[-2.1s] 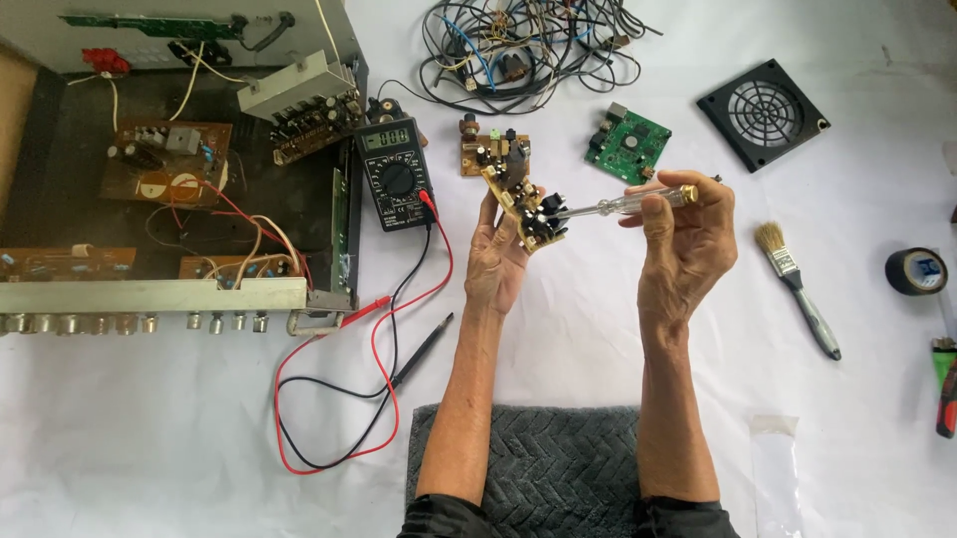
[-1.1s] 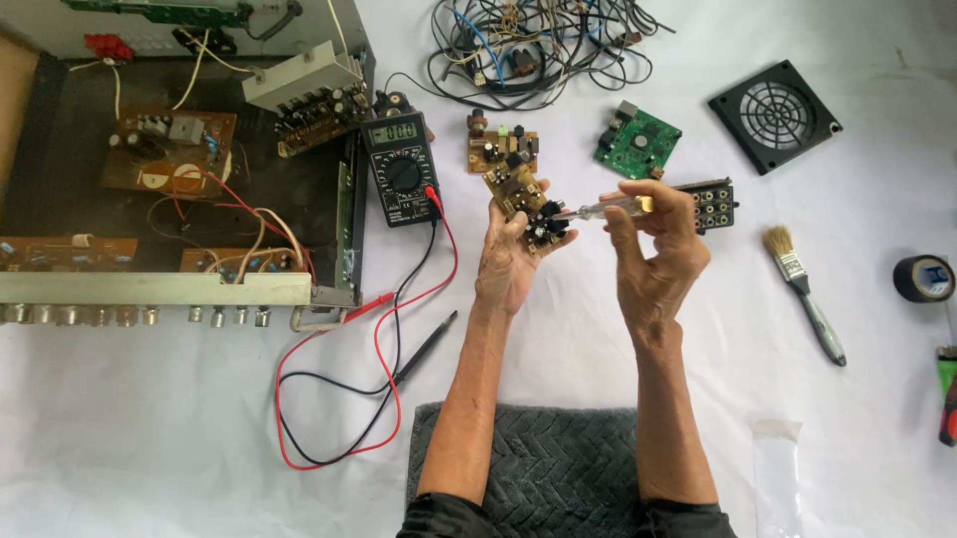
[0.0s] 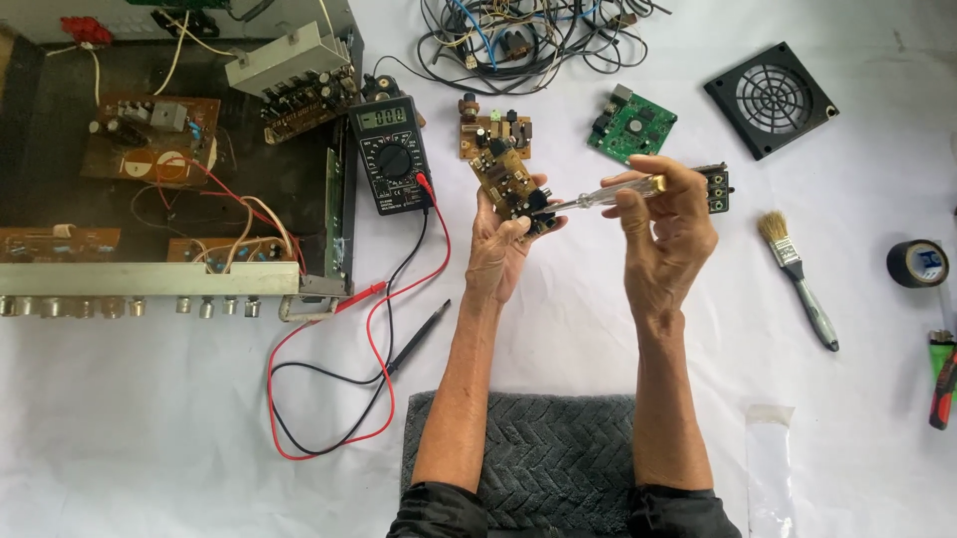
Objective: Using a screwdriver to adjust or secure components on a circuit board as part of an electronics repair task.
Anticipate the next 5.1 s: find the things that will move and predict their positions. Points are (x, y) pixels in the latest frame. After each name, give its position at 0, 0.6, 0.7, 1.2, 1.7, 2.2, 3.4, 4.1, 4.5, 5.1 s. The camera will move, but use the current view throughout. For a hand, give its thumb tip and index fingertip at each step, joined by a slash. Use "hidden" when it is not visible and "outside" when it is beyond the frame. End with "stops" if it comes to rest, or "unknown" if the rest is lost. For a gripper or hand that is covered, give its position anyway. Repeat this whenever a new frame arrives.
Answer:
clear-handled screwdriver: (601, 196) (578, 203) (576, 203) (574, 202) (587, 207) (609, 197) (608, 199) (597, 201) (604, 202) (618, 198)
left hand: (529, 218)/(507, 174) (524, 212)/(508, 174) (525, 212)/(507, 175) (534, 215)/(515, 175) (529, 210)/(507, 174) (516, 199)/(498, 168) (510, 196)/(493, 159) (520, 198)/(493, 153) (533, 202)/(500, 151) (521, 199)/(497, 153)
right hand: (621, 188)/(638, 159) (584, 200)/(599, 172) (581, 200)/(595, 173) (571, 201)/(583, 181) (590, 203)/(607, 181) (620, 189)/(638, 167) (626, 191)/(642, 168) (614, 192)/(629, 170) (616, 190)/(633, 170) (639, 182)/(653, 161)

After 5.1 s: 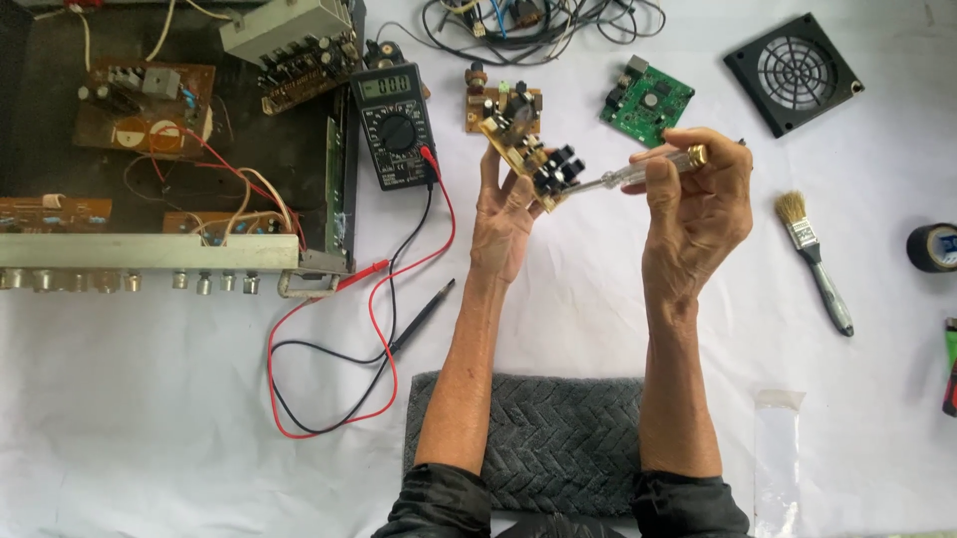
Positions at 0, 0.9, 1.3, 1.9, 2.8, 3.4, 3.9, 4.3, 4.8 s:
clear-handled screwdriver: (634, 173) (621, 177) (612, 180) (606, 175) (629, 173) (617, 175) stops
left hand: (528, 177)/(504, 128) (512, 175)/(505, 135) (507, 172)/(501, 137) (502, 172)/(497, 138) stops
right hand: (658, 155)/(673, 133) (643, 167)/(661, 139) (636, 171)/(656, 141) (631, 163)/(645, 142) (649, 167)/(668, 143) (632, 171)/(649, 148) (647, 172)/(667, 148) (630, 175)/(650, 148) (640, 174)/(658, 148)

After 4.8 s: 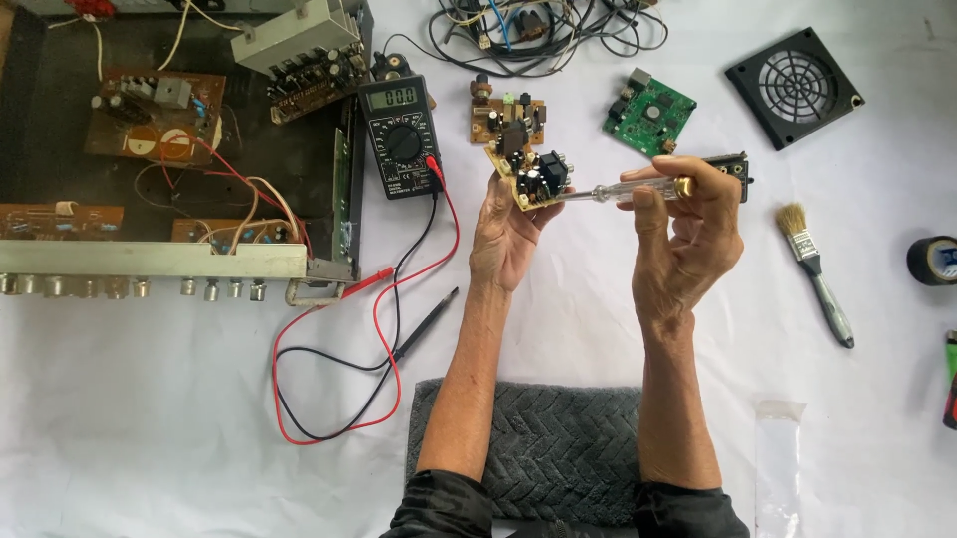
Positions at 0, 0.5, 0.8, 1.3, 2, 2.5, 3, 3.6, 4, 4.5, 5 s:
clear-handled screwdriver: (624, 191) (612, 193) (608, 199) (600, 201) (608, 192) (607, 191) (608, 190) (610, 189) (595, 188) (622, 185) (622, 182)
left hand: (504, 179)/(514, 154) (502, 177)/(519, 154) (502, 178)/(522, 154) (500, 177)/(510, 151) (509, 181)/(506, 146) (511, 182)/(506, 145) (517, 184)/(514, 145) (519, 185)/(508, 143) (522, 184)/(508, 143) (513, 179)/(505, 144) (537, 195)/(511, 156)
right hand: (645, 185)/(664, 159) (629, 188)/(650, 164) (622, 193)/(645, 167) (608, 201)/(628, 178) (609, 193)/(631, 172) (609, 193)/(627, 169) (611, 188)/(629, 166) (613, 190)/(634, 168) (595, 189)/(611, 165) (632, 185)/(651, 162) (638, 180)/(659, 153)

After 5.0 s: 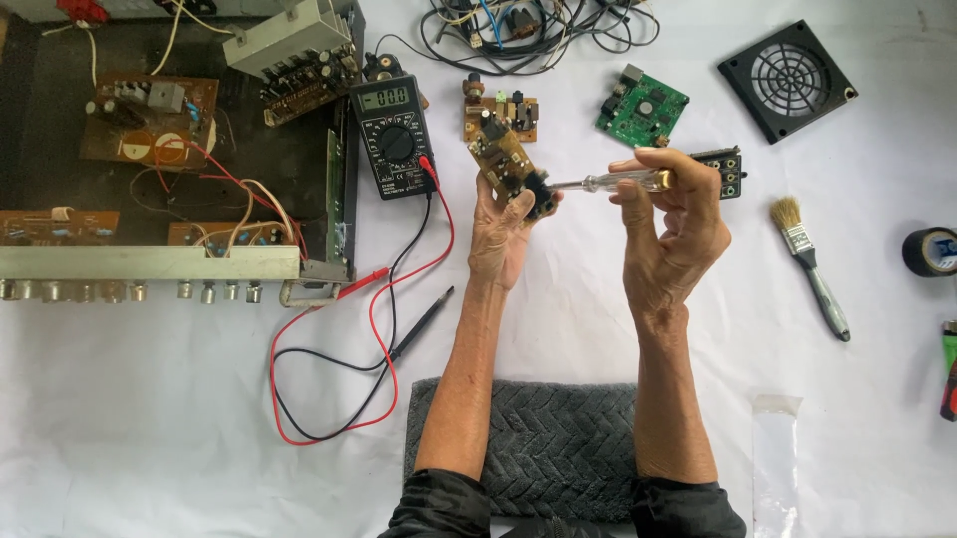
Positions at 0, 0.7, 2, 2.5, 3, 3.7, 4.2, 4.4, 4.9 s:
brown circuit board with black connectors: (513, 169) (518, 168) (527, 163) (528, 181) (529, 178) (522, 169) (529, 179) (531, 177) (524, 167)
clear-handled screwdriver: (610, 181) (629, 181) (630, 183) (608, 155) (621, 156) (611, 155) (615, 164) (614, 166) (607, 159)
right hand: (625, 179)/(646, 152) (656, 177)/(676, 150) (647, 170)/(667, 143) (633, 121)/(646, 96) (651, 122)/(662, 97) (640, 131)/(645, 103) (637, 139)/(642, 121) (626, 136)/(647, 129) (617, 133)/(643, 128)

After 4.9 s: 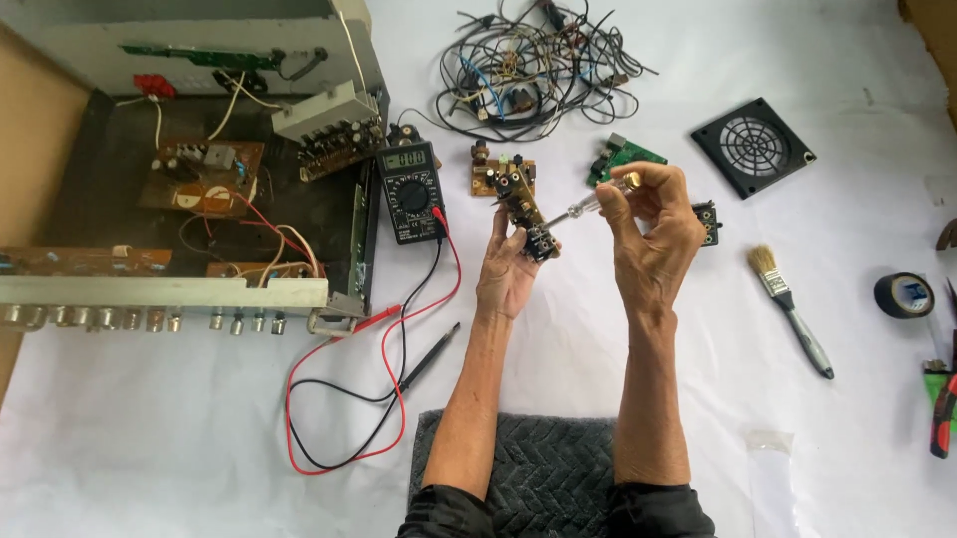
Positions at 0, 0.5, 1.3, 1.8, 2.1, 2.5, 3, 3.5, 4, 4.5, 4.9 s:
clear-handled screwdriver: (592, 202) (598, 198) (595, 199) (589, 198) (582, 200) (613, 199) (599, 207) (591, 205) (580, 204) (607, 200) (601, 196)
right hand: (598, 181)/(621, 177) (619, 180)/(626, 157) (613, 181)/(623, 157) (605, 180)/(614, 156) (595, 184)/(602, 166) (628, 174)/(651, 175) (610, 179)/(631, 180) (605, 180)/(624, 178) (588, 182)/(602, 170) (629, 171)/(644, 159) (622, 171)/(635, 161)

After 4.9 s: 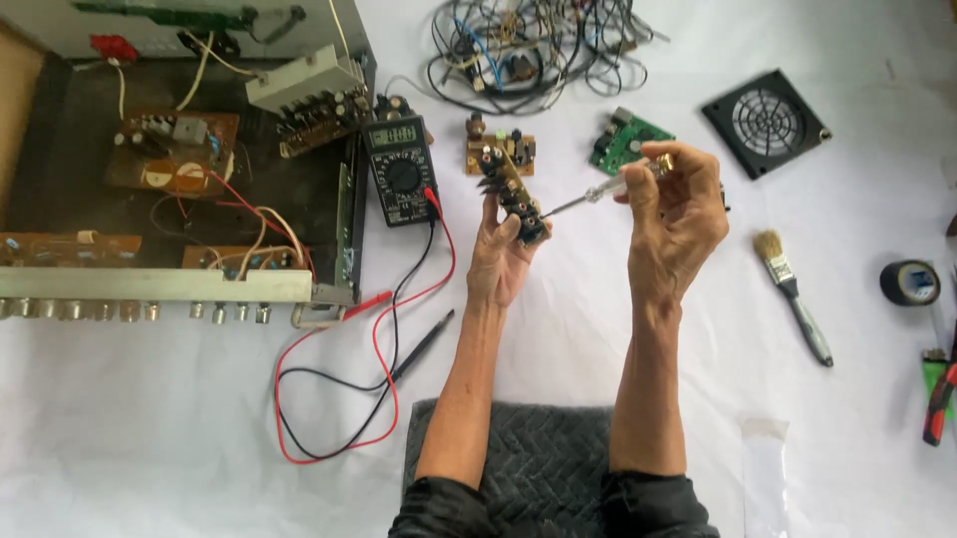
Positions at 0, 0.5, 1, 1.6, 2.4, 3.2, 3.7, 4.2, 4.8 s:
brown circuit board with black connectors: (513, 196) (518, 196) (516, 195) (532, 195) (533, 199) (530, 200) (535, 197) (547, 196) (529, 194)
clear-handled screwdriver: (609, 187) (612, 187) (663, 184) (614, 178) (606, 174) (605, 176) (605, 175) (611, 173) (585, 179)
left hand: (517, 216)/(502, 178) (526, 215)/(501, 174) (530, 215)/(495, 167) (552, 222)/(520, 181) (551, 220)/(522, 182) (547, 221)/(517, 180) (542, 219)/(522, 181) (527, 210)/(533, 176) (520, 210)/(513, 173)
right hand: (633, 160)/(647, 147) (626, 161)/(639, 150) (708, 156)/(713, 151) (635, 156)/(648, 150) (629, 155)/(643, 142) (624, 156)/(638, 145) (626, 155)/(639, 144) (632, 157)/(644, 145) (592, 168)/(610, 154)

